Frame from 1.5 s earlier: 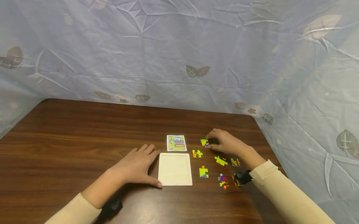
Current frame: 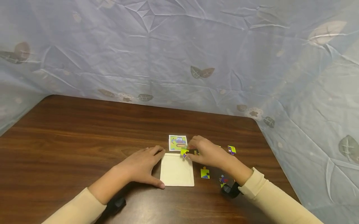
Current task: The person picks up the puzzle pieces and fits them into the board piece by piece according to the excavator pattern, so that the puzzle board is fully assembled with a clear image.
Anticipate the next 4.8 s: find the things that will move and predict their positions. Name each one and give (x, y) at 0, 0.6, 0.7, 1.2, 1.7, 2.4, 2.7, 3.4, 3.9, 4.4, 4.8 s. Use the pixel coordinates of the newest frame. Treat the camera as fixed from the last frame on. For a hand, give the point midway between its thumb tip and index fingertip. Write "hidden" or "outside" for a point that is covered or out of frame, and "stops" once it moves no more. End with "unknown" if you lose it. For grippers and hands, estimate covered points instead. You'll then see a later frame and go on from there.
green corner puzzle piece with excavator arm joint: (185, 152) (170, 161) stops
green and purple puzzle piece with cab window: (217, 148) (217, 148) (217, 148) (217, 148) (217, 148) (217, 148) (217, 148) (216, 148) (215, 147) (205, 150) (186, 159)
right hand: (187, 153) (173, 160) (172, 160) (171, 162) (171, 162) (174, 161) (195, 150) (217, 148) (217, 149) (207, 152) (187, 161)

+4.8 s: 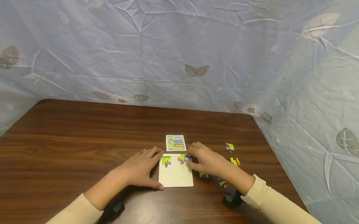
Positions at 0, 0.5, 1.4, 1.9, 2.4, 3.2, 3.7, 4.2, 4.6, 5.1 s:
green and purple puzzle piece with cab window: (185, 159) (175, 160) stops
right hand: (186, 161) (177, 162) (176, 162) (176, 162) (176, 161) (206, 146) (227, 146) (228, 148) stops

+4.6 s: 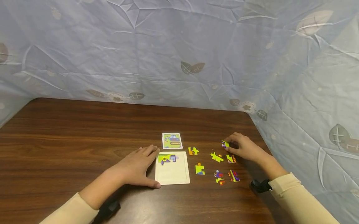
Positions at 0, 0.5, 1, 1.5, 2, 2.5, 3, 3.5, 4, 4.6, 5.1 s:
green corner puzzle piece with purple cab rear: (225, 144) (223, 144) (197, 153) (185, 158) (180, 159) stops
right hand: (224, 146) (222, 146) (197, 156) (184, 159) (179, 160) (179, 160) (179, 161) (182, 159) (196, 152) stops

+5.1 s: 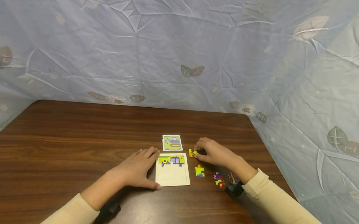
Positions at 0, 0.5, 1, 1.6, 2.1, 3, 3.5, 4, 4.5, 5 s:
green and orange puzzle piece with bucket: (194, 153) (175, 163) (163, 169) stops
right hand: (194, 154) (176, 163) (166, 169) (165, 171) (165, 171) (170, 167) (202, 165) (217, 178) (220, 181) (219, 181)

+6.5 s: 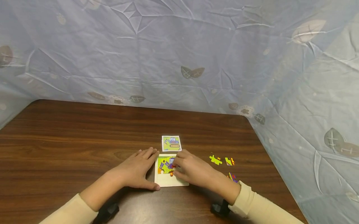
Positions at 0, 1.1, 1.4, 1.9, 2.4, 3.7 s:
right hand: (173, 170) (173, 172) (179, 169) (215, 169) (232, 180) (236, 180)

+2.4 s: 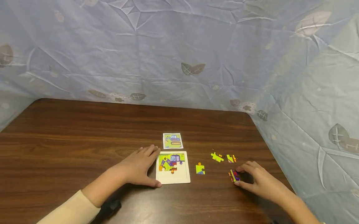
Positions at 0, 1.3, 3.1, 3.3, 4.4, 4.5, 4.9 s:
purple and red puzzle piece with excavator track: (234, 176) (236, 174) (180, 165) stops
right hand: (234, 177) (238, 178) (183, 168) (183, 168) (188, 160) (192, 157) (202, 168)

